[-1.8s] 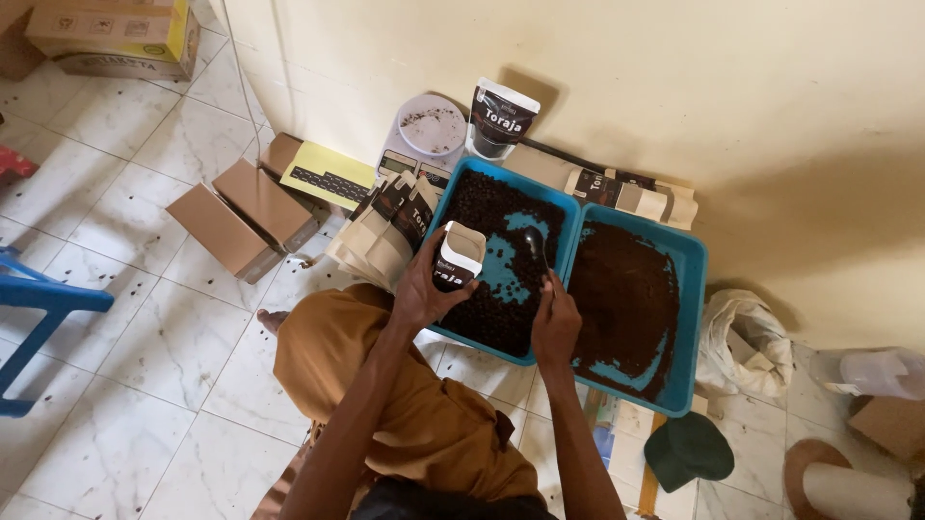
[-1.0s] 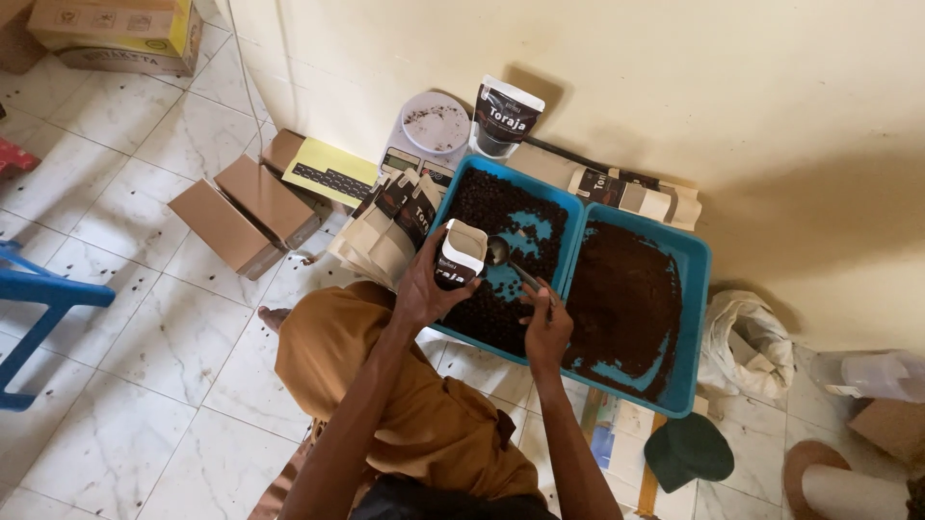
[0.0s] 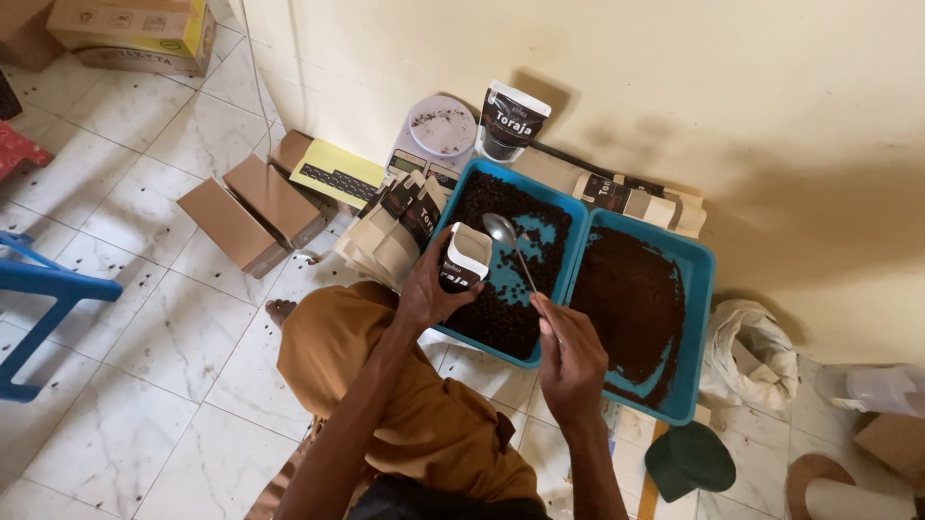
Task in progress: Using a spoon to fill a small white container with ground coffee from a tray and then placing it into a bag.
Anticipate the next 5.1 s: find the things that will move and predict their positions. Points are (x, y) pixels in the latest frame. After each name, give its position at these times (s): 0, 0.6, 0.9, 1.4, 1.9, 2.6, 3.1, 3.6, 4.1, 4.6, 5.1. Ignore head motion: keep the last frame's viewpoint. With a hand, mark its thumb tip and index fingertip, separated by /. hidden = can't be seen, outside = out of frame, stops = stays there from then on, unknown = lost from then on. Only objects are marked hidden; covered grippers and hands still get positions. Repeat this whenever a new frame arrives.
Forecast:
black and white Toraja coffee pouch: (464, 260) (487, 270) (496, 287) (493, 308) (496, 304) (427, 61) (452, 57) (474, 77) (460, 67) stops
long metal spoon: (520, 261) (609, 279) (608, 277) (600, 277) (569, 292) (555, 297) (547, 300) (542, 305) (539, 303) (550, 333) (559, 356)
left hand: (483, 287)/(449, 227) (504, 301)/(472, 239) (524, 303)/(489, 244) (524, 346)/(488, 269) (522, 331)/(490, 263) (458, 71)/(407, 33) (477, 74)/(433, 32) (498, 96)/(456, 53) (495, 81)/(440, 29) (529, 264)/(529, 262) (384, 182)/(401, 193)
right hand: (545, 320)/(540, 294) (627, 336)/(633, 312) (626, 330)/(630, 307) (616, 327)/(619, 304) (598, 326)/(595, 309) (581, 319)/(574, 317) (578, 323)/(588, 322) (576, 328)/(583, 332) (562, 330)/(569, 332) unknown

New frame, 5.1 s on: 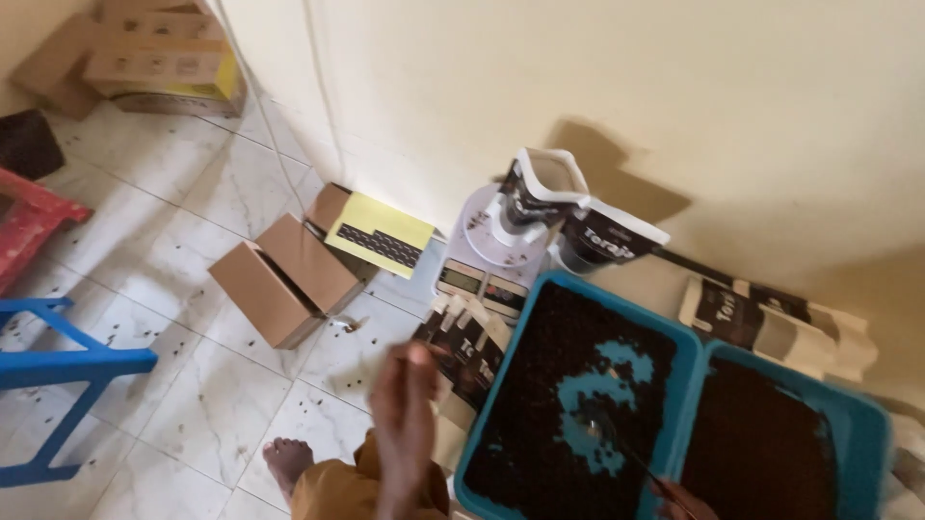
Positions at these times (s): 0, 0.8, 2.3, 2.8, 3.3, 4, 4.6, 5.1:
long metal spoon: (629, 454) (642, 365) (610, 350) (636, 349) (692, 224) (638, 161) stops
left hand: (418, 355)/(442, 357) (371, 291)/(363, 285) (352, 285)/(348, 285) (353, 281)/(350, 282) (354, 279)/(351, 280) (338, 269)/(336, 275) stops
right hand: (668, 502)/(657, 474) (649, 412)/(652, 386) (658, 381)/(643, 361) (699, 388)/(680, 366) (789, 264)/(759, 238) (705, 191)/(682, 168) stops

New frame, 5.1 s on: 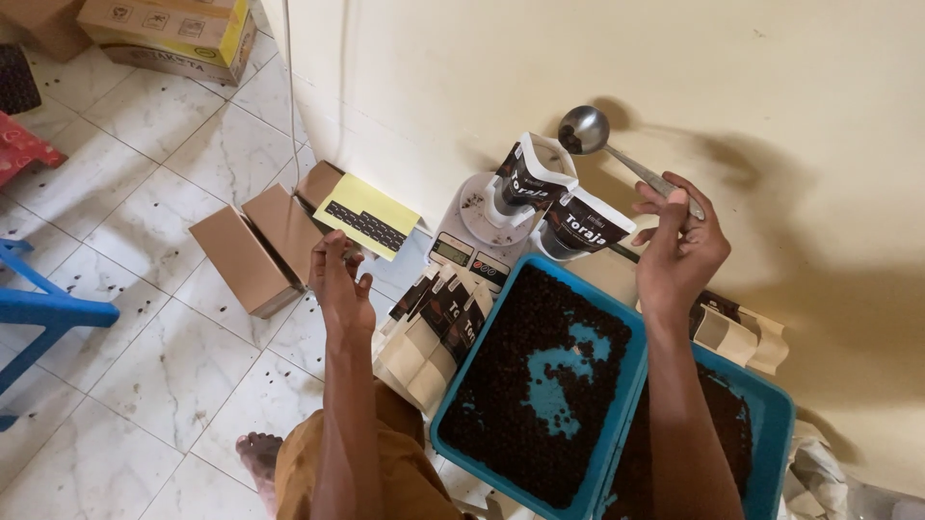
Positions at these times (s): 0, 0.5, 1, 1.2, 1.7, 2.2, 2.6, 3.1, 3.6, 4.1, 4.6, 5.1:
long metal spoon: (632, 165) (632, 163) (630, 163) (632, 163) (631, 162) (631, 162) (630, 161) (633, 158) (629, 157) (641, 169) (590, 386) (579, 390)
left hand: (339, 233)/(338, 237) (338, 232)/(337, 237) (338, 233)/(337, 238) (338, 232)/(337, 237) (337, 232)/(336, 236) (338, 233)/(335, 236) (338, 233)/(335, 237) (337, 233)/(336, 237) (337, 234)/(335, 238) (336, 234)/(334, 240) (317, 232)/(344, 246) (340, 257)/(319, 241)
right hand: (681, 195)/(666, 174) (681, 195)/(665, 171) (675, 193)/(659, 173) (679, 193)/(664, 172) (677, 193)/(662, 173) (677, 191)/(661, 171) (674, 192)/(660, 170) (675, 191)/(663, 169) (668, 193)/(657, 169) (675, 220)/(671, 189) (633, 411)/(619, 397) (626, 423)/(664, 406)

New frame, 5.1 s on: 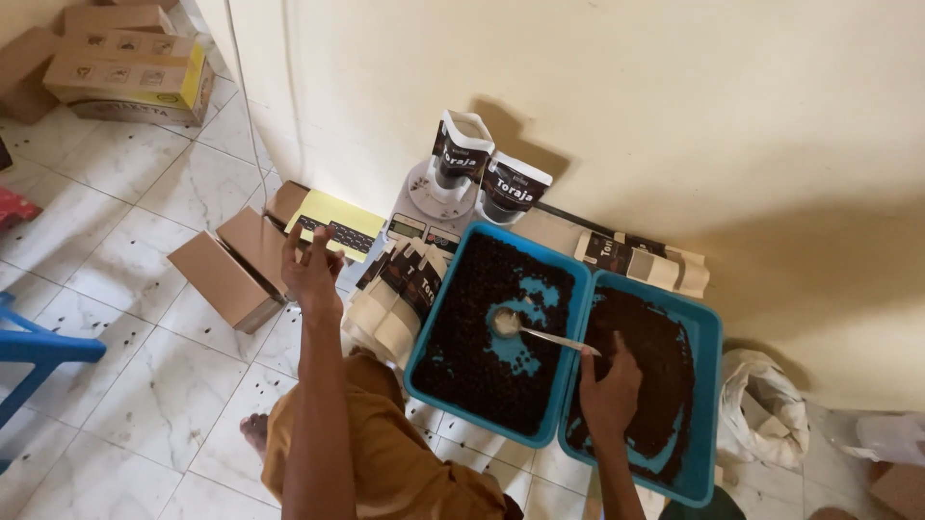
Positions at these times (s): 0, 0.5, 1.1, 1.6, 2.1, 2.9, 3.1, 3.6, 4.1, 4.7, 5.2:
black and white Toraja coffee pouch: (458, 155) (458, 155) (453, 170) (521, 265) (538, 430) (626, 429) (637, 453) (590, 421) (578, 418) (578, 445) (578, 439)
left hand: (316, 233)/(298, 227) (317, 243)/(335, 251) (347, 239)/(350, 240) (466, 222)/(457, 188) (485, 368)/(468, 375) (599, 359)/(592, 360) (621, 373)/(616, 374) (561, 374)/(545, 354) (564, 369)/(555, 367) (562, 392)/(545, 389) (564, 397)/(548, 394)
right hand: (585, 353)/(617, 335) (505, 221)/(522, 190) (483, 147)/(488, 143) (596, 151)/(596, 149) (641, 334)/(630, 344) (666, 404)/(672, 385) (674, 393)/(670, 383) (602, 381)/(609, 374) (597, 388)/(596, 378) (593, 409)/(599, 403) (595, 398)/(600, 393)

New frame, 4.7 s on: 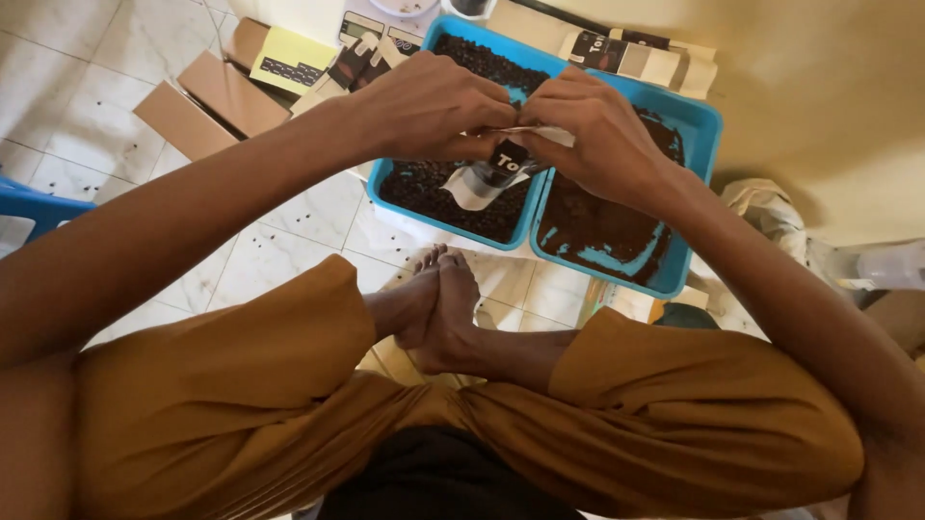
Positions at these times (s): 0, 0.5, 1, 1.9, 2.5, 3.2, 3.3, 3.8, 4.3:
black and white Toraja coffee pouch: (496, 166) (500, 167) (492, 177) (487, 181) (489, 188) (486, 172) (486, 171) (476, 167) (476, 187)
left hand: (489, 132)/(473, 131) (491, 136)/(475, 135) (491, 153)/(469, 145) (478, 143)/(494, 137) (469, 149)/(485, 141) (459, 137)/(470, 128) (457, 130)/(464, 132) (442, 117)/(449, 121) (441, 136)/(418, 140)
right hand: (518, 140)/(525, 133) (527, 139)/(531, 130) (513, 145)/(527, 136) (506, 150)/(518, 145) (509, 148)/(520, 146) (523, 134)/(531, 129) (525, 138)/(533, 130) (534, 130)/(539, 124) (538, 139)/(548, 142)

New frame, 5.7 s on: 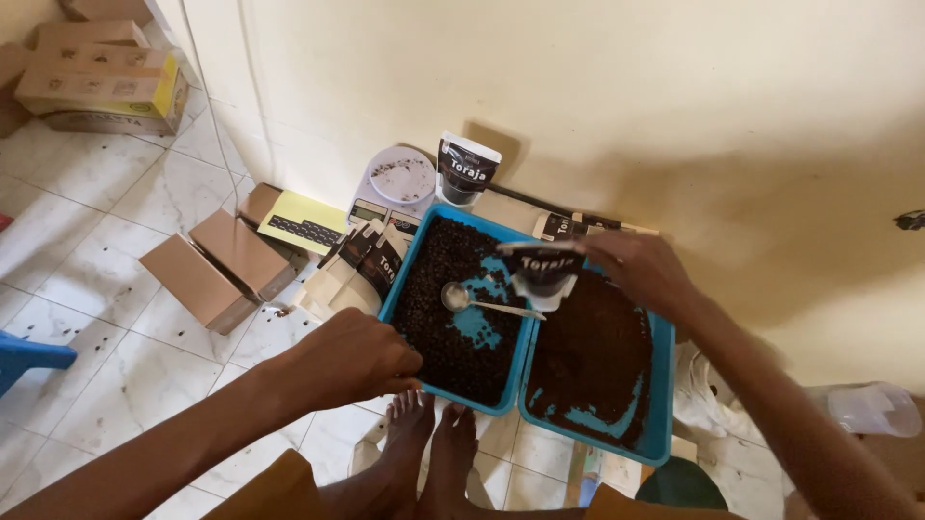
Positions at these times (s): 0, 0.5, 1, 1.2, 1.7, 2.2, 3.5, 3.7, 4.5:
black and white Toraja coffee pouch: (543, 273) (540, 188) (513, 198) (507, 196) (504, 198) (496, 198) stops
flat empty Toraja pouch: (567, 228) (567, 228) (567, 228) (567, 228) (567, 228) (567, 228) (567, 228) (583, 227) (586, 220)
left hand: (415, 378)/(389, 378) (413, 388)/(413, 368) (414, 384)/(415, 372) (413, 386)/(410, 373) (406, 388)/(410, 371) (393, 388)/(396, 369) (386, 393)/(394, 370) (383, 394)/(389, 372) (405, 375)/(412, 350)
right hand: (590, 249)/(582, 248) (579, 163)/(576, 167) (548, 186)/(548, 183) (545, 185)/(542, 184) (540, 189)/(535, 184) (544, 207)/(552, 175) (619, 267)/(598, 226) (611, 260)/(598, 224) (640, 231)/(625, 218)

